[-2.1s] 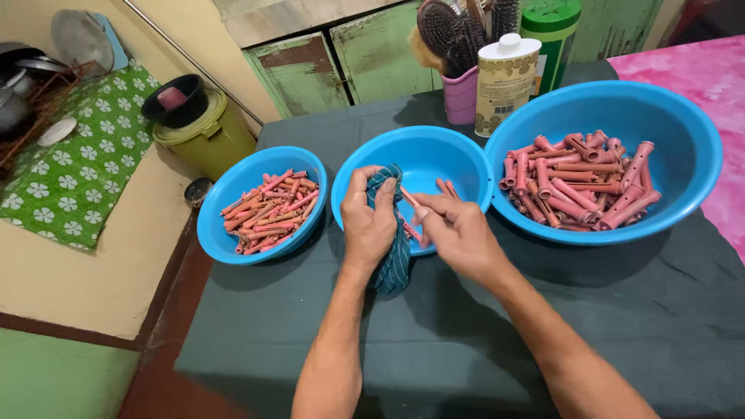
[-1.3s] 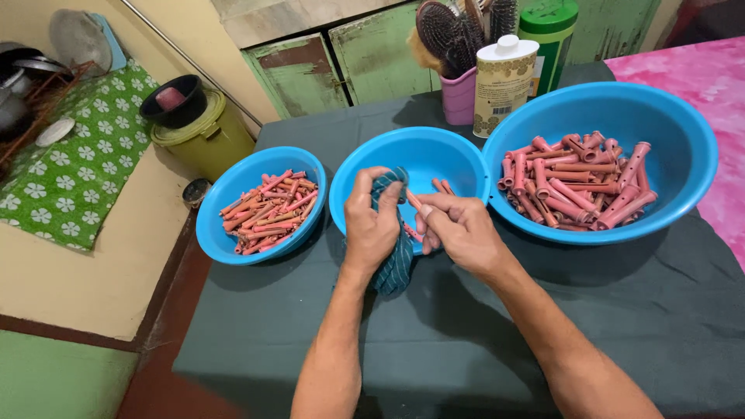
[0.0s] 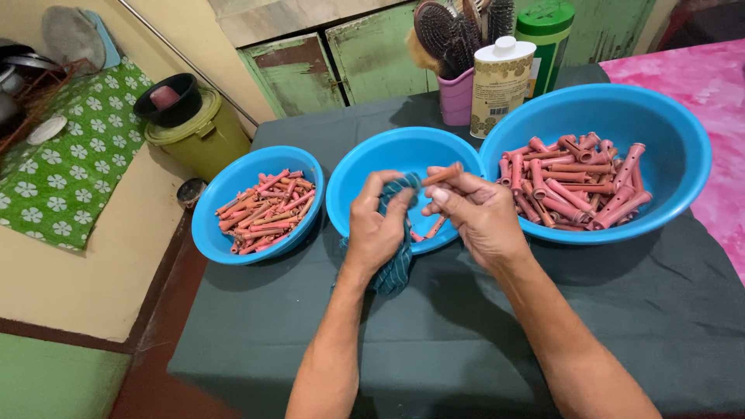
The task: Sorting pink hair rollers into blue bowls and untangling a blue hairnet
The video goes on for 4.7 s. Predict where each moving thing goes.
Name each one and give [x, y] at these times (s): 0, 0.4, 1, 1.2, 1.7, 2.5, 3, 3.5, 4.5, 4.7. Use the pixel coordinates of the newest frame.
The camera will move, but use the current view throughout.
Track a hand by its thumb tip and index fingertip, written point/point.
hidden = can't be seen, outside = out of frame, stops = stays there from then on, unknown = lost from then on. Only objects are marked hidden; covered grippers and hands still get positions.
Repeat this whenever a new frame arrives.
orange-pink hair roller: [440, 177] [452, 167] [415, 181] [413, 205] [417, 196] [411, 199] [414, 179] [412, 198] [410, 202] [421, 180]
left hand: [405, 186]/[404, 177] [422, 195]/[423, 184] [417, 193]/[417, 183] [390, 184]/[390, 176] [393, 180]/[394, 174] [383, 180]/[383, 173] [413, 193]/[413, 182] [386, 180]/[386, 175] [385, 181]/[385, 176] [419, 197]/[418, 190]
right hand: [431, 189]/[429, 165] [451, 176]/[441, 169] [429, 208]/[415, 194] [421, 214]/[406, 197] [426, 201]/[414, 189] [414, 209]/[407, 188] [433, 202]/[417, 190] [414, 208]/[406, 187] [411, 212]/[404, 190] [434, 203]/[416, 183]

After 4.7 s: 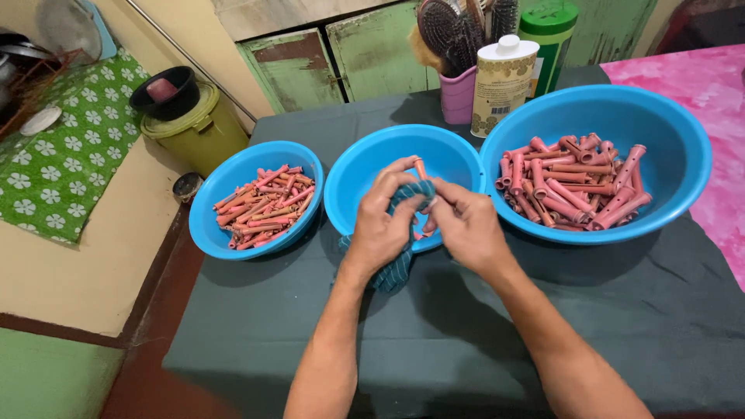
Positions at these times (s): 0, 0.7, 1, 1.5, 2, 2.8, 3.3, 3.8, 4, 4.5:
teal striped cloth: [397, 240] [400, 241] [452, 250] [543, 260] [549, 260] [372, 251] [372, 260] [367, 258] [364, 253] [379, 241]
orange-pink hair roller: [423, 177] [428, 183] [469, 179] [582, 185] [584, 187] stops
pink perforated hair roller: hidden hidden hidden [406, 227] [406, 227] [406, 227] [405, 208] [405, 184] [405, 173] [420, 177]
left hand: [421, 194]/[420, 186] [398, 182]/[397, 172] [463, 191]/[463, 179] [571, 197]/[574, 177] [566, 191]/[581, 171] [380, 185]/[381, 172] [379, 199]/[379, 185] [371, 191]/[369, 173] [367, 182]/[365, 166] [392, 192]/[390, 179]
right hand: [436, 200]/[418, 180] [444, 194]/[433, 182] [492, 199]/[483, 182] [575, 216]/[580, 216] [557, 214]/[565, 225] [398, 205]/[406, 205] [412, 227]/[413, 229] [394, 189]/[397, 192] [409, 182]/[402, 164] [424, 192]/[417, 172]

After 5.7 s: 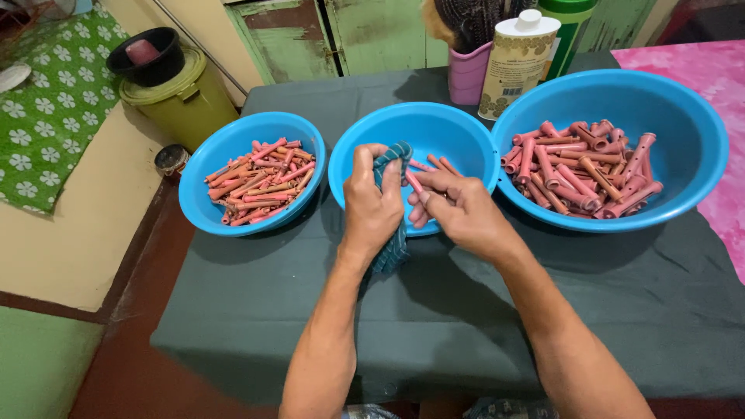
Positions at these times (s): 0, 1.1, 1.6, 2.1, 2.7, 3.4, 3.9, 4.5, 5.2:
pink perforated hair roller: [417, 186] [412, 180] [417, 152] [410, 177] [421, 154] [418, 176] [417, 154] [444, 159] [442, 147]
left hand: [390, 159]/[387, 152] [387, 159]/[383, 152] [422, 177]/[420, 167] [384, 156]/[381, 150] [423, 178]/[421, 170] [393, 159]/[391, 150] [420, 175]/[413, 167] [412, 171]/[410, 160] [413, 168]/[410, 155]
right hand: [419, 198]/[404, 180] [418, 185]/[403, 199] [432, 184]/[418, 173] [421, 188]/[414, 208] [435, 179]/[416, 168] [425, 184]/[416, 168] [429, 183]/[417, 167] [434, 175]/[432, 157] [438, 169]/[429, 155]

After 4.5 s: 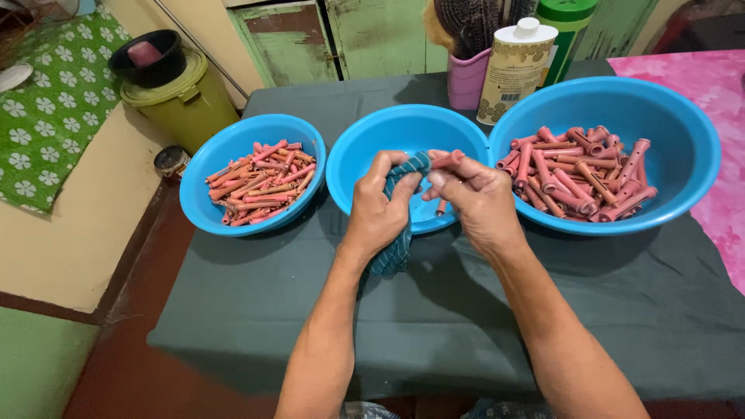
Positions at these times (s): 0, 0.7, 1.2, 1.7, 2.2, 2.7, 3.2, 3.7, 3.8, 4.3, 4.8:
pink perforated hair roller: [443, 161] [442, 149] [414, 157] [408, 181] [417, 159] [409, 179] [415, 157] [414, 181] [411, 177] [416, 158] [422, 182]
left hand: [413, 172]/[411, 161] [413, 169]/[410, 156] [422, 176]/[419, 164] [384, 157]/[382, 150] [419, 183]/[421, 172] [381, 158]/[379, 153] [419, 183]/[419, 174] [385, 161]/[383, 154] [385, 159]/[382, 151] [421, 181]/[421, 171] [392, 162]/[389, 152]
right hand: [434, 176]/[432, 159] [438, 171]/[429, 157] [432, 187]/[418, 179] [418, 191]/[404, 177] [424, 188]/[417, 164] [412, 193]/[404, 173] [421, 188]/[416, 164] [413, 196]/[406, 170] [412, 187]/[404, 171] [425, 187]/[417, 172] [415, 189]/[413, 164]

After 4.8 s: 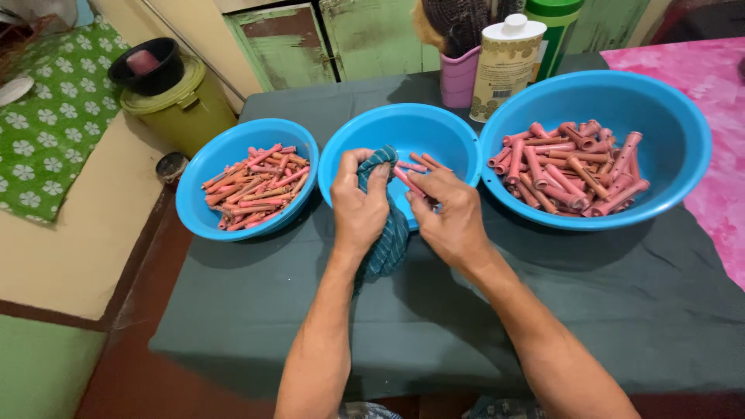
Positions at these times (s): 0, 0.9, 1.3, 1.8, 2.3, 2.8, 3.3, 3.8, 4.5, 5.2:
teal striped cloth: [387, 226] [500, 230] [537, 237] [540, 226] [525, 218] [364, 208] [375, 227] [377, 228] [363, 221] [377, 209]
pink perforated hair roller: [409, 183] [533, 159] hidden hidden hidden hidden hidden hidden hidden hidden
salmon hair roller: hidden hidden [437, 192] [437, 192] [437, 192] [437, 192] [437, 192] [430, 184] [420, 173] [426, 146]
left hand: [380, 163]/[376, 154] [501, 157]/[506, 141] [549, 175]/[549, 149] [543, 173]/[546, 149] [520, 173]/[525, 146] [403, 145]/[403, 136] [396, 172]/[404, 162] [398, 187]/[407, 166] [389, 156]/[399, 128] [414, 167]/[424, 152]
right hand: [402, 190]/[399, 165] [540, 165]/[526, 163] [549, 186]/[553, 183] [551, 186]/[556, 187] [531, 186]/[559, 200] [408, 162]/[422, 181] [442, 197]/[446, 190] [419, 197]/[439, 202] [429, 163]/[428, 160] [435, 169]/[430, 152]

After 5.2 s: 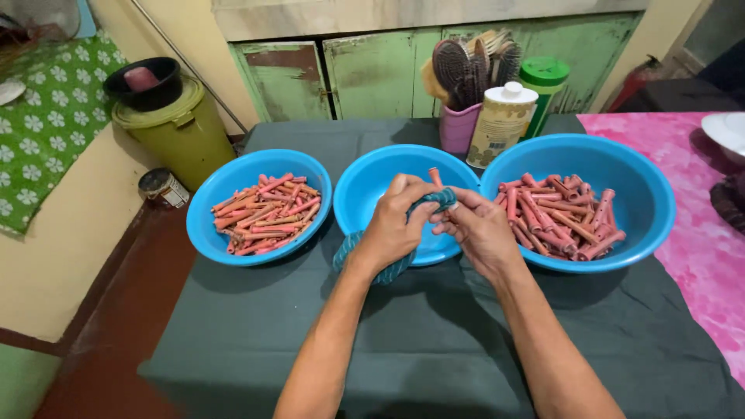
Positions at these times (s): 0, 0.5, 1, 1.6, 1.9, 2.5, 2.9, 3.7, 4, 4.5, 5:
salmon hair roller: [438, 184] [424, 191] [427, 209] [425, 190] [430, 212] [432, 183] [436, 213] [430, 186] [439, 211] [456, 204] [485, 190]
left hand: [431, 202]/[441, 190] [432, 205]/[434, 193] [401, 188]/[398, 179] [436, 204]/[440, 195] [407, 187]/[407, 179] [439, 204]/[444, 196] [419, 191]/[419, 180] [437, 202]/[439, 195] [418, 191]/[417, 182] [426, 196]/[427, 187] [436, 207]/[437, 199]
right hand: [446, 205]/[441, 190] [434, 221]/[428, 205] [424, 218]/[422, 194] [445, 215]/[429, 210] [434, 218]/[420, 208] [448, 215]/[434, 195] [441, 221]/[423, 206] [447, 212]/[431, 198] [444, 216]/[428, 205] [445, 212]/[446, 189] [480, 185]/[463, 186]

